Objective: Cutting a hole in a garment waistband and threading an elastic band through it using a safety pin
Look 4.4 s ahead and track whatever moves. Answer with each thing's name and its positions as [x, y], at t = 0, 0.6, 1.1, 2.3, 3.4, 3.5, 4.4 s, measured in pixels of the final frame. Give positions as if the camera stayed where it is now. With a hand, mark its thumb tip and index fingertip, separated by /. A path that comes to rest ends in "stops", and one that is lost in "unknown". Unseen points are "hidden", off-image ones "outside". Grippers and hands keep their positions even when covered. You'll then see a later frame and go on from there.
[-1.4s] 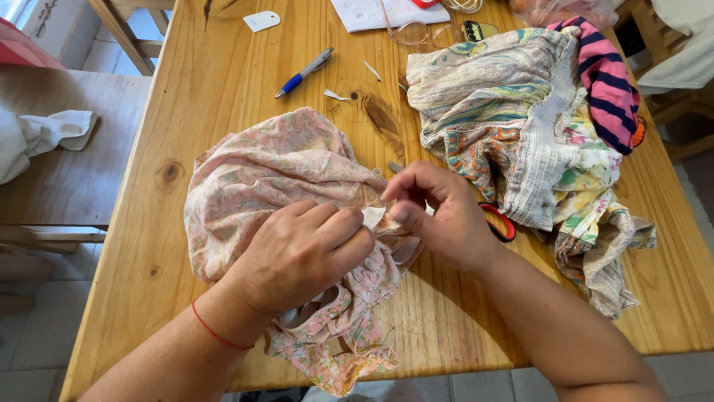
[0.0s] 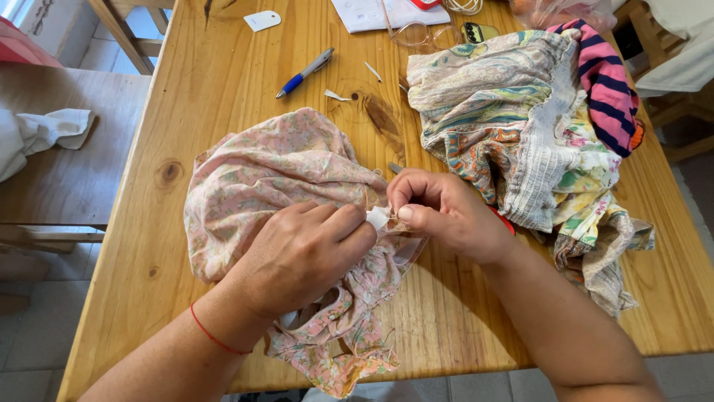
pink floral garment: [288, 218] [288, 218] [288, 219] [295, 216] [293, 167] stops
white elastic band: [377, 219] [377, 216] [390, 222] [354, 247] [386, 209] [344, 114] [379, 217]
left hand: [363, 232]/[350, 246] [364, 233]/[352, 246] [375, 254]/[381, 244] [371, 245]/[371, 225] [364, 177]/[372, 188] [421, 218]/[416, 209] [376, 230]/[384, 190]
right hand: [398, 212]/[399, 218] [374, 227]/[394, 221] [406, 207]/[408, 212] [449, 189]/[447, 193] [470, 207]/[468, 206] [473, 210]/[473, 211] [467, 215]/[468, 219]

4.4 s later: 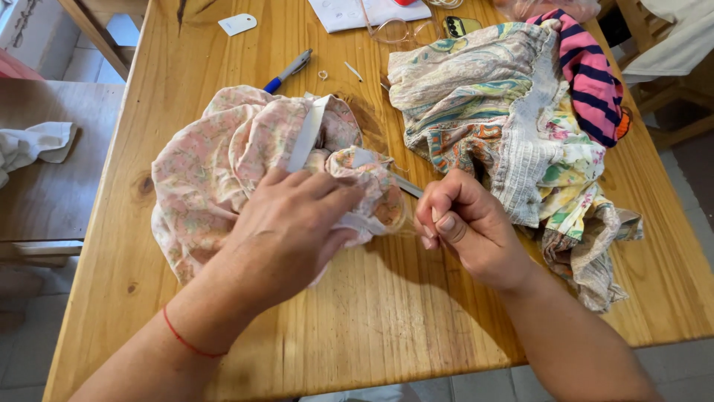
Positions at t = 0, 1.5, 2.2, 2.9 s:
pink floral garment: [268, 173] [280, 185] [264, 180] [260, 183]
white elastic band: [355, 223] [346, 201] [381, 189] [352, 187]
left hand: [355, 236]/[361, 194] [277, 183]/[285, 177] [374, 218]/[358, 229] [339, 215]/[346, 201]
right hand: [441, 219]/[444, 222] [427, 215]/[429, 218] [425, 212]/[426, 210] [484, 199]/[473, 197]

